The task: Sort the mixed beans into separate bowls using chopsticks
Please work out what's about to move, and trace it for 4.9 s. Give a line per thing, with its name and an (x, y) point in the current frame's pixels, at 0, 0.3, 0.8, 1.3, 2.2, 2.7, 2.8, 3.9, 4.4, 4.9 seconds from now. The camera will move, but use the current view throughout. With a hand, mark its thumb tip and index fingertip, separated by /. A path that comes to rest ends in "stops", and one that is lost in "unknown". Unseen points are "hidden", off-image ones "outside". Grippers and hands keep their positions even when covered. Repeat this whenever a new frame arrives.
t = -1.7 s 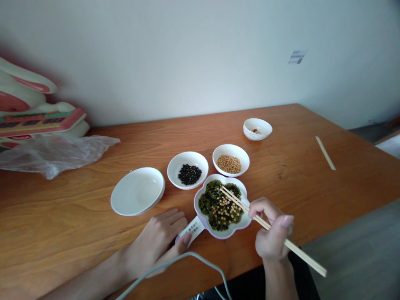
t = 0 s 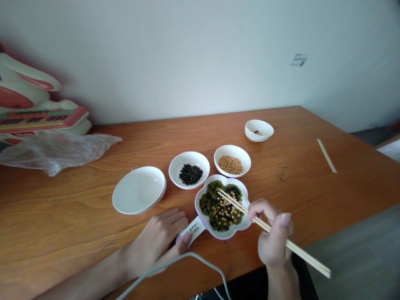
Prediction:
pair of wooden chopsticks: (264, 226) (260, 223) (260, 223) (278, 215) (269, 225) (270, 223) (269, 224) (268, 225) (269, 225) (279, 218)
right hand: (288, 218)/(251, 225) (277, 212)/(248, 222) (281, 214)/(249, 224) (350, 246)/(272, 215) (290, 214)/(255, 225) (289, 209)/(255, 222) (287, 210)/(255, 223) (288, 212)/(254, 224) (291, 213)/(255, 225) (358, 252)/(275, 219)

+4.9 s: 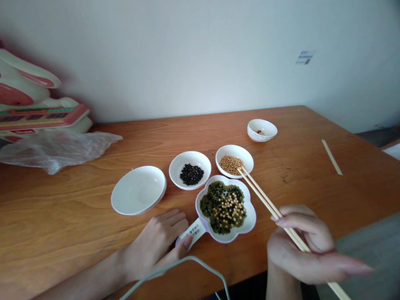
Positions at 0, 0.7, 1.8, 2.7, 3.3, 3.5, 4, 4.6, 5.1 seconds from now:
pair of wooden chopsticks: (284, 223) (289, 235) (283, 230) (292, 215) (285, 231) (279, 234) (264, 238) (269, 244) (263, 236)
right hand: (374, 265)/(280, 223) (319, 225)/(272, 230) (304, 215)/(265, 226) (372, 233)/(280, 210) (340, 246)/(279, 230) (329, 249)/(271, 231) (301, 258)/(255, 233) (293, 238)/(317, 216) (287, 221)/(351, 211)

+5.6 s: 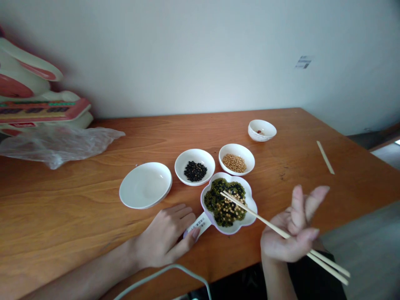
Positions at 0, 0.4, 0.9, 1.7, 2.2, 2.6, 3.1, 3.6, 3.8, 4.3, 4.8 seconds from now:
right hand: (320, 232)/(298, 186) (324, 231)/(283, 199) (321, 230)/(267, 222) (317, 232)/(263, 224) (321, 238)/(263, 226) (315, 233)/(262, 226) (309, 231)/(260, 226) (308, 230)/(259, 225) (311, 233)/(260, 227) (309, 233)/(258, 226) (301, 227)/(259, 227)

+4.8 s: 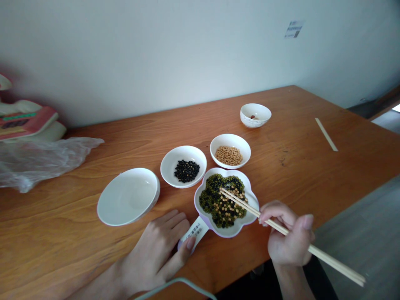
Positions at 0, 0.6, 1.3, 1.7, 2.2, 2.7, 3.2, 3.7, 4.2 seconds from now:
pair of wooden chopsticks: (277, 227) (274, 225) (277, 229) (281, 236) (288, 204) (291, 203) (292, 179) (286, 183) (282, 181)
right hand: (311, 221)/(262, 224) (307, 219)/(258, 221) (308, 222)/(261, 225) (322, 239)/(265, 231) (343, 216)/(274, 196) (365, 203)/(279, 201) (301, 138)/(283, 185) (268, 163)/(267, 190) (262, 162)/(260, 188)

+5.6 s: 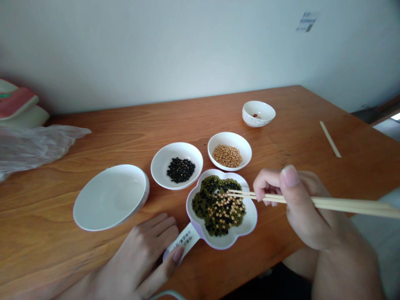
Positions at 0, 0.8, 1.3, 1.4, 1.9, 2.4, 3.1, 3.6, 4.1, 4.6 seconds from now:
pair of wooden chopsticks: (296, 200) (301, 200) (304, 200) (304, 200) (299, 201) (298, 201) (299, 202) (288, 202) (283, 199) (282, 199)
right hand: (279, 174)/(265, 203) (289, 171)/(271, 206) (293, 170)/(274, 206) (291, 171)/(273, 206) (291, 176)/(268, 207) (289, 175)/(267, 205) (291, 175)/(268, 206) (278, 177)/(259, 208) (274, 174)/(255, 206) (272, 172)/(255, 207)

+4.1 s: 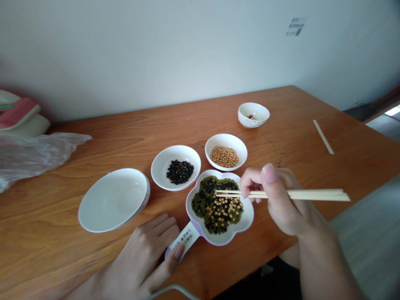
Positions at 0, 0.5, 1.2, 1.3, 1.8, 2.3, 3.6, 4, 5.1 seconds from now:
pair of wooden chopsticks: (273, 194) (273, 194) (274, 192) (273, 192) (269, 190) (270, 191) (290, 190) (273, 191) (272, 191)
right hand: (263, 171)/(250, 202) (262, 170)/(250, 203) (271, 166)/(252, 202) (270, 165)/(251, 201) (267, 165)/(248, 198) (270, 166)/(250, 200) (306, 162)/(264, 199) (272, 164)/(252, 201) (269, 166)/(251, 202)

